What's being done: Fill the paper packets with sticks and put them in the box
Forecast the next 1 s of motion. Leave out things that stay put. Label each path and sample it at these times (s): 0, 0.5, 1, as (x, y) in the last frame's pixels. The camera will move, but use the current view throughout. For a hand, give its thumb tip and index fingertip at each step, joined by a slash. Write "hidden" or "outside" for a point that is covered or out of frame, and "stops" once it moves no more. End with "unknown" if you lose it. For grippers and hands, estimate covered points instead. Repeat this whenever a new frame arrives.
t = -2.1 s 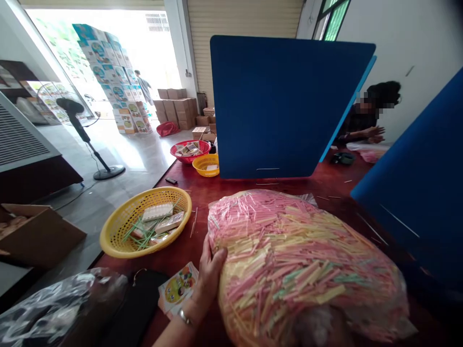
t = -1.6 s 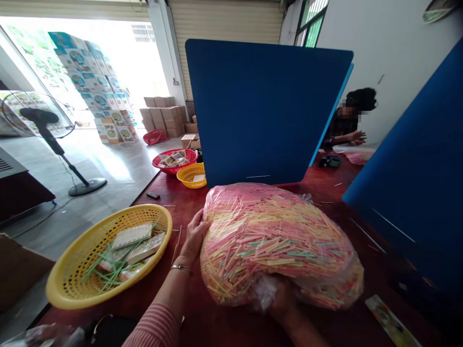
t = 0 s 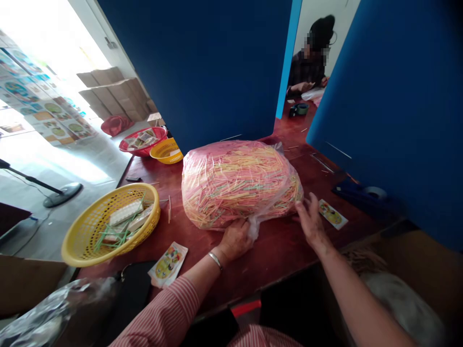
left hand: (249, 238)/(252, 229) (250, 224)/(251, 223) (246, 231)/(248, 226)
right hand: (299, 205)/(312, 193) (282, 180)/(291, 169) (289, 240)/(282, 237)

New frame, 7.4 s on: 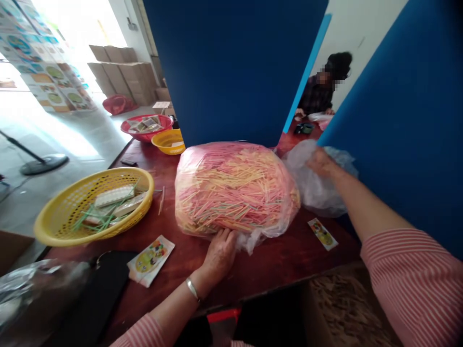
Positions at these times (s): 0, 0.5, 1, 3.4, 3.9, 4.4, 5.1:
left hand: (231, 248)/(239, 238) (232, 237)/(238, 230) (215, 260)/(214, 266) (234, 245)/(230, 252) (223, 235)/(223, 242) (229, 248)/(225, 257) (224, 257)/(223, 262)

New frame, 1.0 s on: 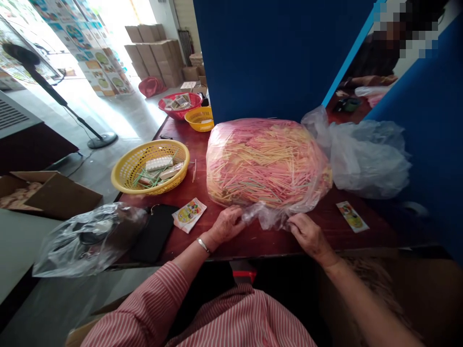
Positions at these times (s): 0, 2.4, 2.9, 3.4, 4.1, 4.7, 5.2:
left hand: (241, 221)/(241, 225) (260, 209)/(256, 214) (251, 199)/(250, 206) (257, 209)/(252, 216) (252, 216)/(250, 221) (247, 205)/(244, 211) (243, 207)/(241, 212)

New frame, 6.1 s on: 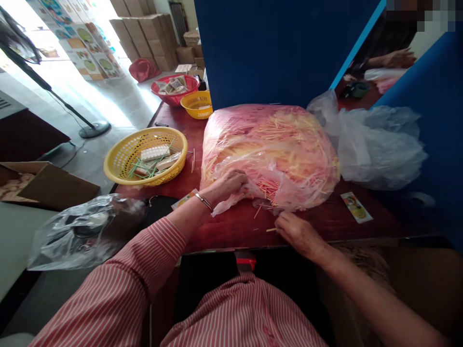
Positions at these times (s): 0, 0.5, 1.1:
single pale yellow stick: (273, 229) (276, 210) hidden
left hand: (244, 183)/(242, 189) (247, 185)/(245, 190) (280, 214)/(281, 204)
right hand: (280, 230)/(277, 233) (281, 215)/(276, 216) (296, 193)/(296, 199)

